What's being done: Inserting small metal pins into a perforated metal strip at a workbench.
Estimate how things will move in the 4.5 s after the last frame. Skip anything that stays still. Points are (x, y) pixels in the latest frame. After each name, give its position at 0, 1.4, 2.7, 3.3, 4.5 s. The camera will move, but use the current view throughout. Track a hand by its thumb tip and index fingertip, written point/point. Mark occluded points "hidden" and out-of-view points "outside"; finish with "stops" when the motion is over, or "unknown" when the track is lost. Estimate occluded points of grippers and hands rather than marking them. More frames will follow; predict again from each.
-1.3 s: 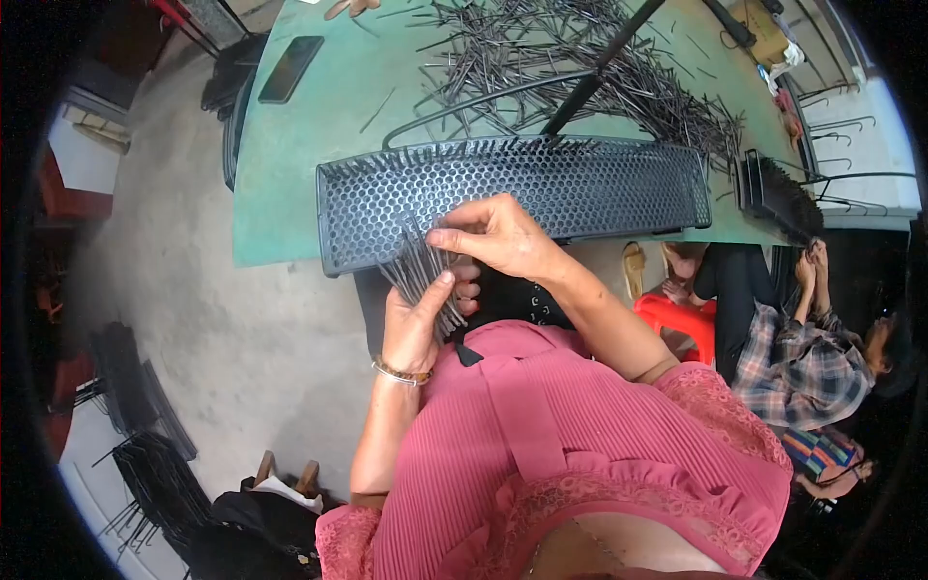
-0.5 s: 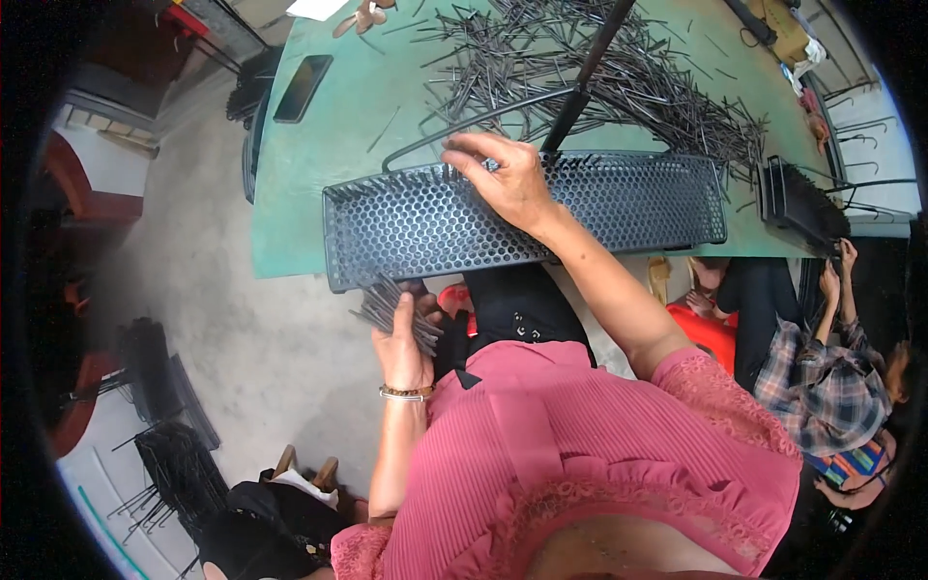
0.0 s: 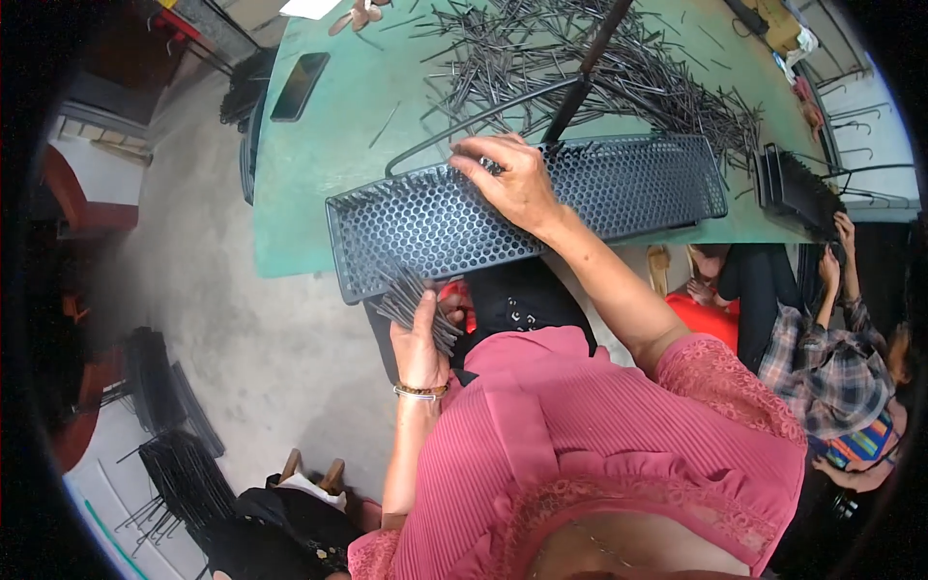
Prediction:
bundle of thin metal pins: (412, 306) (400, 315) (394, 316) (396, 310) (398, 310)
left hand: (427, 292)/(428, 284) (420, 300)/(428, 286) stops
right hand: (461, 165)/(461, 148) (399, 196)/(396, 189) (331, 217)/(325, 205) (350, 199)/(356, 192) (343, 198)/(343, 181)

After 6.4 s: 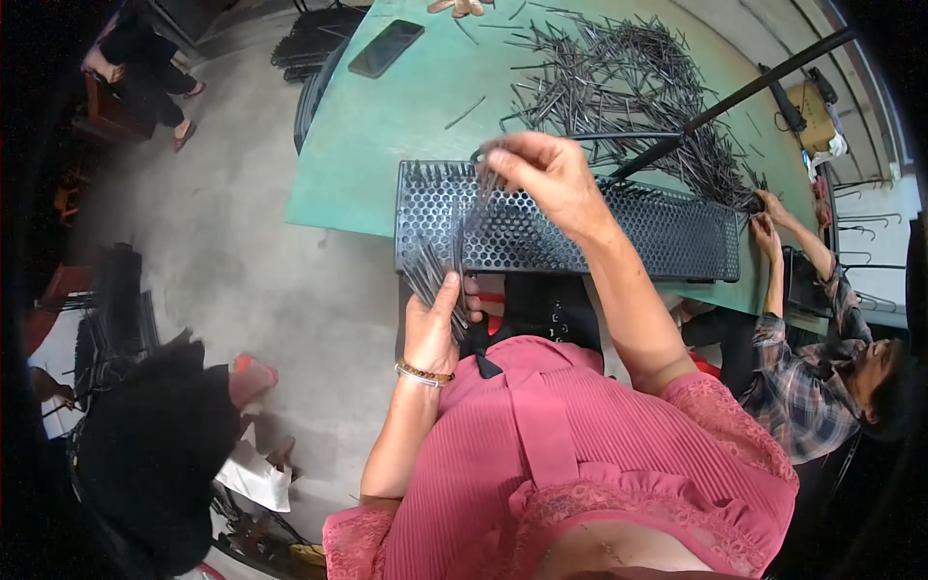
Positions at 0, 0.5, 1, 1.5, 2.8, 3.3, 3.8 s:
bundle of thin metal pins: (434, 283) (448, 292) (453, 291) (454, 294) (466, 289) stops
left hand: (453, 275)/(461, 275) (470, 289)/(481, 286) (474, 291)/(486, 288) (474, 292)/(485, 291) (487, 286)/(501, 283) (481, 288)/(495, 290) (481, 289)/(491, 288)
right hand: (493, 162)/(482, 158) (465, 152)/(460, 140) (464, 153)/(459, 142) (464, 158)/(461, 146) (498, 151)/(495, 140) (487, 157)/(487, 145) (483, 168)/(483, 156)

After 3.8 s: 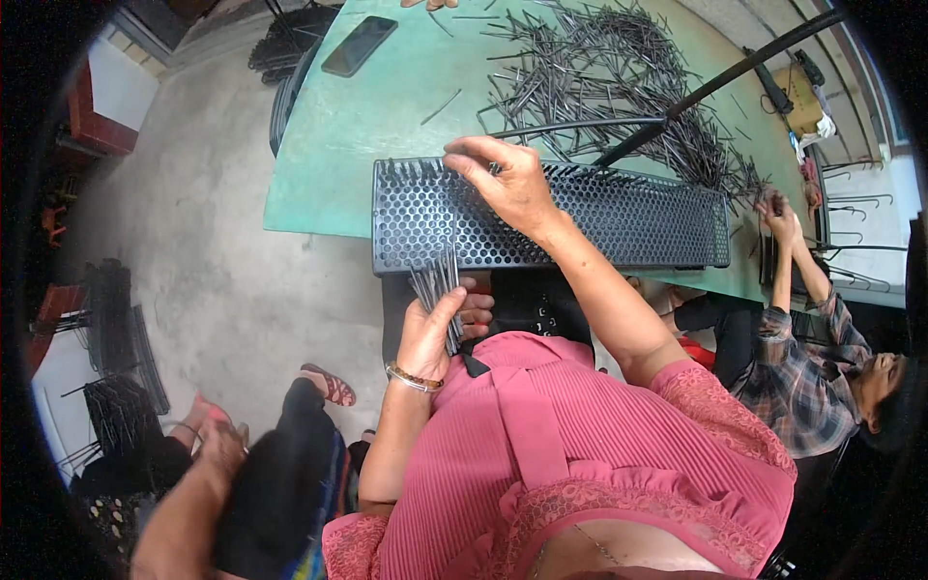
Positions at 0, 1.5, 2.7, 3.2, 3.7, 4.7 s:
bundle of thin metal pins: (439, 289) (451, 288) (442, 282) (449, 283) (450, 287) (395, 299)
left hand: (459, 287)/(470, 285) (469, 288)/(483, 282) (458, 274)/(471, 265) (469, 281)/(482, 276) (465, 285)/(480, 280) (408, 284)/(422, 273)
right hand: (454, 162)/(455, 150) (468, 168)/(467, 141) (478, 227)/(469, 219) (507, 153)/(502, 143) (488, 173)/(483, 159) (419, 184)/(421, 191)

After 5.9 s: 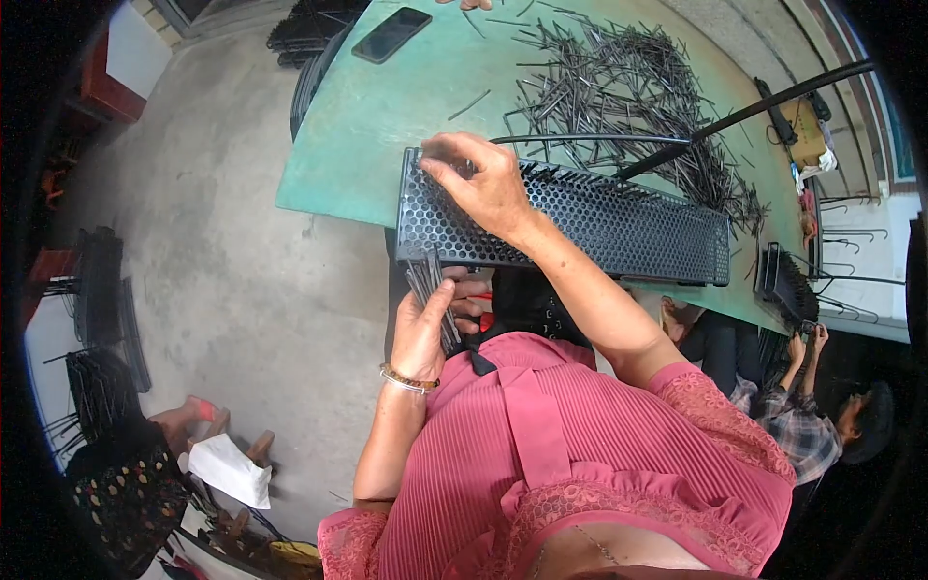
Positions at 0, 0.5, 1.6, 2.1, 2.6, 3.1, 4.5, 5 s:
bundle of thin metal pins: (431, 290) (440, 292) (444, 283) (453, 292) (451, 293) (448, 291) (453, 293) (455, 293)
left hand: (447, 279)/(461, 273) (451, 283)/(465, 271) (460, 268)/(475, 257) (467, 279)/(484, 275) (464, 285)/(479, 275) (462, 284)/(475, 275) (467, 280)/(485, 272) (468, 283)/(487, 274)
right hand: (430, 166)/(430, 147) (432, 173)/(422, 153) (464, 231)/(461, 227) (479, 141)/(483, 129) (464, 155)/(469, 141) (455, 174)/(465, 161) (490, 156)/(485, 144) (481, 171)/(477, 152)

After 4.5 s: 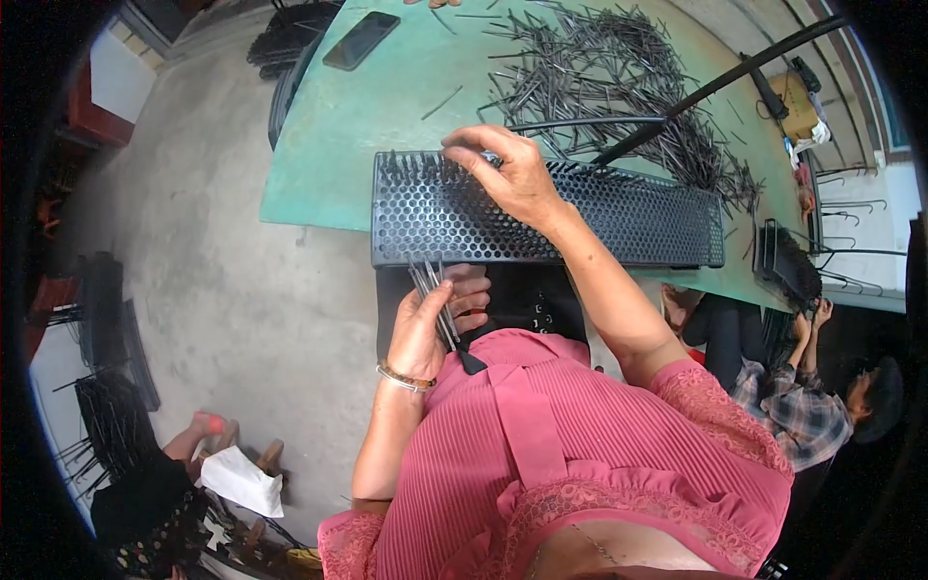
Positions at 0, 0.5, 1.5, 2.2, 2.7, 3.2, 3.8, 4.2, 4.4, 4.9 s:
bundle of thin metal pins: (434, 294) (436, 294) (451, 299) (455, 293) (456, 293) (459, 289) (449, 289) (431, 284) (418, 283) (389, 287)
left hand: (445, 280)/(465, 270) (447, 283)/(468, 273) (459, 285)/(491, 279) (462, 290)/(477, 277) (459, 287)/(477, 274) (465, 287)/(480, 275) (457, 286)/(467, 274) (434, 279)/(449, 268) (419, 276)/(436, 273) (387, 275)/(407, 264)
right hand: (457, 154)/(451, 141) (450, 170)/(445, 151) (449, 256)/(442, 256) (491, 152)/(494, 137) (472, 162)/(478, 147) (462, 174)/(464, 157) (461, 174)/(469, 164) (452, 193)/(458, 173) (419, 259)/(430, 263) (405, 174)/(410, 163)

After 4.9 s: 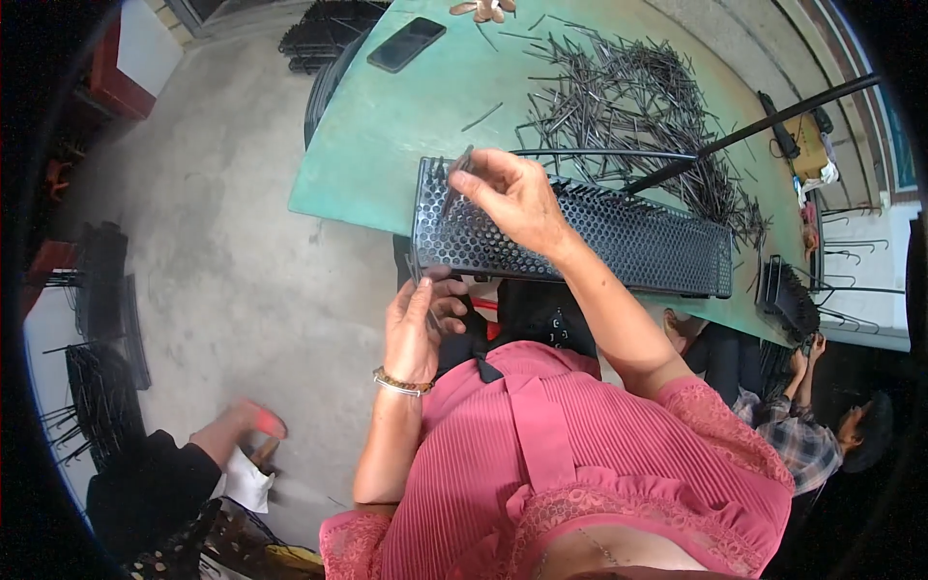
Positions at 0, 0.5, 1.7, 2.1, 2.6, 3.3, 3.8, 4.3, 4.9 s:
bundle of thin metal pins: (423, 290) (424, 253) (441, 281) (441, 282) (443, 288) (446, 280) (461, 269) (461, 283) (459, 282)
left hand: (424, 277)/(443, 269) (433, 259)/(448, 267) (450, 282)/(464, 282) (450, 283)/(463, 283) (449, 284)/(463, 282) (453, 284)/(468, 276) (465, 277)/(479, 270) (463, 289)/(478, 281) (462, 291)/(475, 280)
right hand: (458, 181)/(461, 171) (438, 229)/(446, 231) (427, 171)/(430, 151) (425, 177)/(430, 154) (441, 174)/(445, 138) (451, 199)/(449, 180) (466, 236)/(464, 238) (477, 160)/(478, 155) (459, 182)/(461, 169)

